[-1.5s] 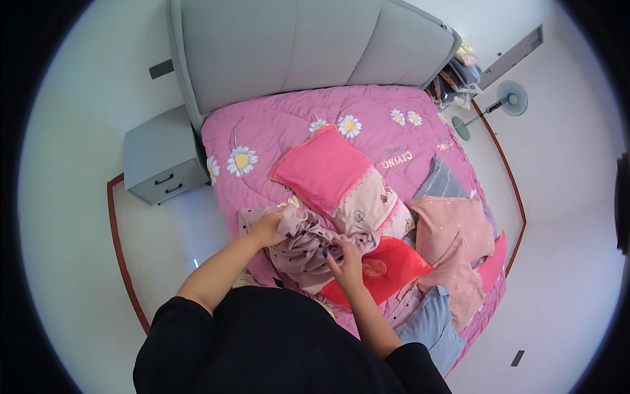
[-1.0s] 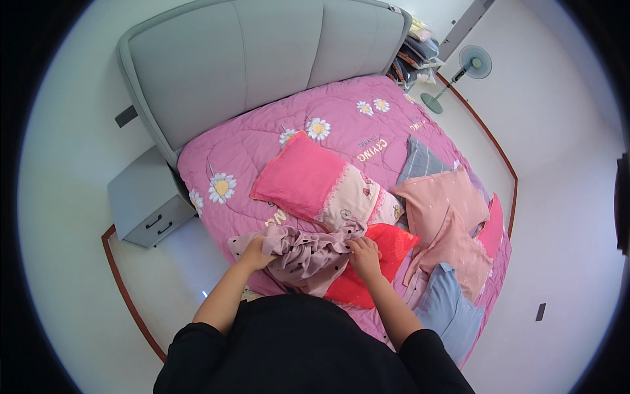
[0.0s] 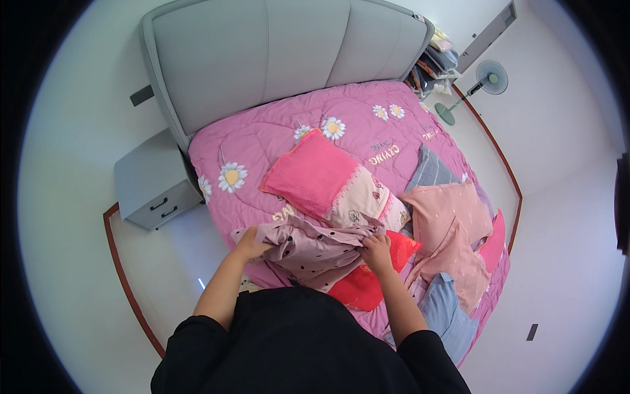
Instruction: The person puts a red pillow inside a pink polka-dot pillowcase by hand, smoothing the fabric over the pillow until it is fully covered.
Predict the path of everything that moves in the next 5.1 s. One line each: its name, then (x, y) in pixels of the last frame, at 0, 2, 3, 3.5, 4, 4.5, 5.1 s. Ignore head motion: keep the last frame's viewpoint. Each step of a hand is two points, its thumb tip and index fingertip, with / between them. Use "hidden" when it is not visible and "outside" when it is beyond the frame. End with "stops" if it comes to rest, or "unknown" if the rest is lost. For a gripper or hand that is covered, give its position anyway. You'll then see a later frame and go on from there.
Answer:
pink polka-dot pillowcase: (312, 250) (311, 250) (356, 255) (355, 260) (352, 259) (344, 253) (343, 252)
left hand: (276, 248)/(277, 233) (288, 258)/(290, 235) (318, 263)/(322, 257) (320, 254)/(317, 252) (331, 259)/(329, 254) (322, 246)/(319, 247) (324, 244)/(320, 243)
right hand: (360, 252)/(362, 245) (330, 248)/(321, 241) (376, 270)/(378, 252) (372, 288)/(378, 267) (363, 283)/(371, 262) (344, 281)/(343, 276) (353, 271)/(351, 264)

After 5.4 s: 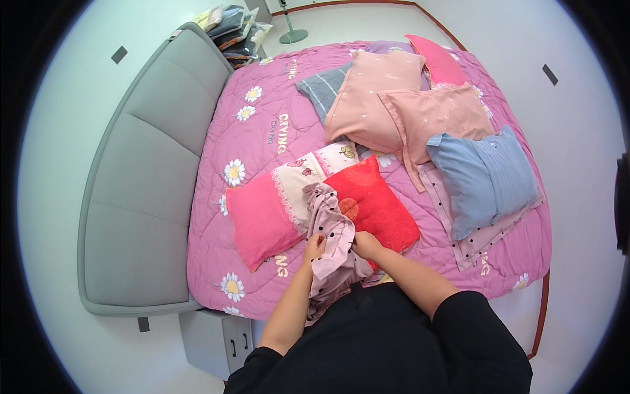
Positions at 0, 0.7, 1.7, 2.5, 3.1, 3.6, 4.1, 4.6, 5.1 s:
pink polka-dot pillowcase: (332, 246) (342, 240) (322, 254) (320, 255) (327, 247) (318, 241) (313, 266) (310, 278) (281, 278)
left hand: (326, 239)/(326, 238) (337, 247)/(332, 248) (312, 275)/(303, 260) (311, 285)/(298, 272) (319, 283)/(308, 267) (311, 282)/(297, 268) (306, 298)/(293, 285) (309, 304)/(293, 294) (284, 307)/(270, 297)
right hand: (350, 245)/(349, 240) (360, 230)/(359, 242) (331, 234)/(331, 239) (329, 228)/(328, 232) (344, 221)/(345, 222) (318, 282)/(303, 268) (328, 265)/(315, 262) (323, 251)/(310, 249) (277, 185)/(269, 157)

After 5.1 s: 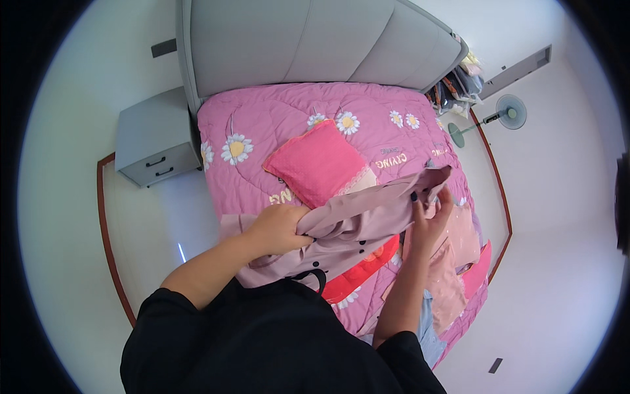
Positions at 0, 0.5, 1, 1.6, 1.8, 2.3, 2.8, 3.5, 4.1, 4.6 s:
pink polka-dot pillowcase: (335, 230) (346, 219) (383, 237) (371, 249) (364, 246) (354, 246) (360, 237) (353, 235) (345, 239) (349, 238)
left hand: (310, 244)/(308, 223) (327, 245)/(322, 230) (383, 259)/(381, 244) (371, 226)/(361, 231) (358, 223)/(350, 231) (344, 225)/(338, 233) (345, 231)/(347, 237) (331, 232)/(330, 238) (324, 236)/(321, 242) (321, 241)/(324, 246)
right hand: (417, 204)/(437, 192) (356, 234)/(352, 234) (383, 250)/(377, 251) (370, 253)/(370, 253) (368, 253)/(364, 255) (353, 251)/(347, 252) (367, 258)/(358, 255) (352, 260)/(345, 263) (339, 267)/(336, 271) (344, 272)/(337, 274)

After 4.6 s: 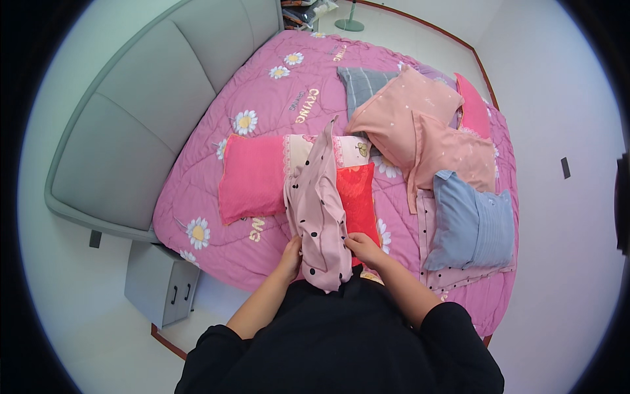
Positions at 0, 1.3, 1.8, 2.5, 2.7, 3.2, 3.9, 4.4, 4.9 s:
pink polka-dot pillowcase: (318, 212) (248, 227) (242, 231) (246, 239) (247, 236) (243, 235) (249, 236) (257, 238) (258, 240)
red pillow: (357, 207) (357, 207) (357, 207) (357, 207) (357, 207) (357, 207) (357, 207) (357, 207) (312, 216)
left hand: (300, 236)/(309, 236) (247, 271)/(250, 250) (257, 261)/(241, 257) (262, 278)/(249, 274) (261, 279)/(255, 276) (257, 280)/(253, 276) (247, 282)/(243, 277) (240, 296)/(241, 297) (242, 298)/(237, 297)
right hand: (341, 241)/(338, 247) (276, 240)/(274, 228) (266, 251)/(261, 249) (275, 266)/(272, 264) (280, 268)/(277, 266) (273, 279)/(259, 262) (297, 281)/(297, 259) (320, 266)/(328, 256) (313, 277)/(308, 273)

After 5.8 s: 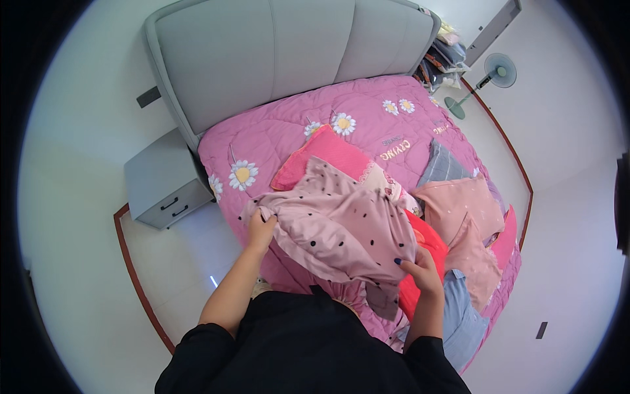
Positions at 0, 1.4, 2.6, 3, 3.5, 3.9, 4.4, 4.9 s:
pink polka-dot pillowcase: (340, 230) (344, 236) (349, 240) stops
red pillow: (423, 256) (404, 303) stops
left hand: (274, 217)/(271, 214) (307, 254)/(303, 255) (299, 248)/(296, 245) (304, 251)/(301, 249) (316, 266)/(312, 265) (311, 244)/(305, 242) (322, 255)/(319, 254) (310, 258)/(307, 252)
right hand: (398, 263)/(392, 247) (314, 255)/(315, 235) (316, 264)/(317, 263) (319, 263)/(321, 261) stops

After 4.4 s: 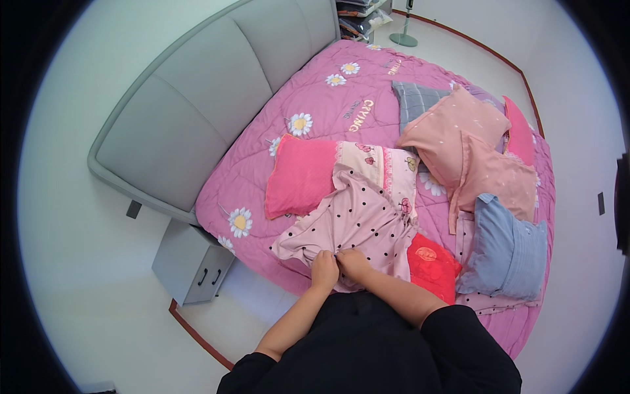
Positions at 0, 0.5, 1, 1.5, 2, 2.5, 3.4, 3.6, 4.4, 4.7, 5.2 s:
pink polka-dot pillowcase: (354, 227) (354, 229) (353, 229) (356, 225) (356, 228) (357, 229) (411, 213) (428, 214) (433, 213) (427, 219) (415, 213)
left hand: (332, 257)/(330, 257) (323, 266)/(318, 262) (324, 266)/(320, 265) (336, 270)/(335, 268) (339, 272)/(337, 270) (320, 265)/(313, 261) (404, 230)/(398, 221) (416, 215)/(419, 214) (431, 236)/(433, 229) (428, 253)/(426, 249) (421, 245)/(418, 224)
right hand: (336, 265)/(340, 262) (336, 263)/(340, 261) (336, 262)/(340, 260) (341, 255)/(340, 245) (348, 265)/(341, 261) (355, 267)/(346, 264) (420, 214)/(405, 217) (437, 227)/(427, 223) (457, 214)/(470, 207) (451, 223)/(466, 209) (428, 241)/(432, 236)

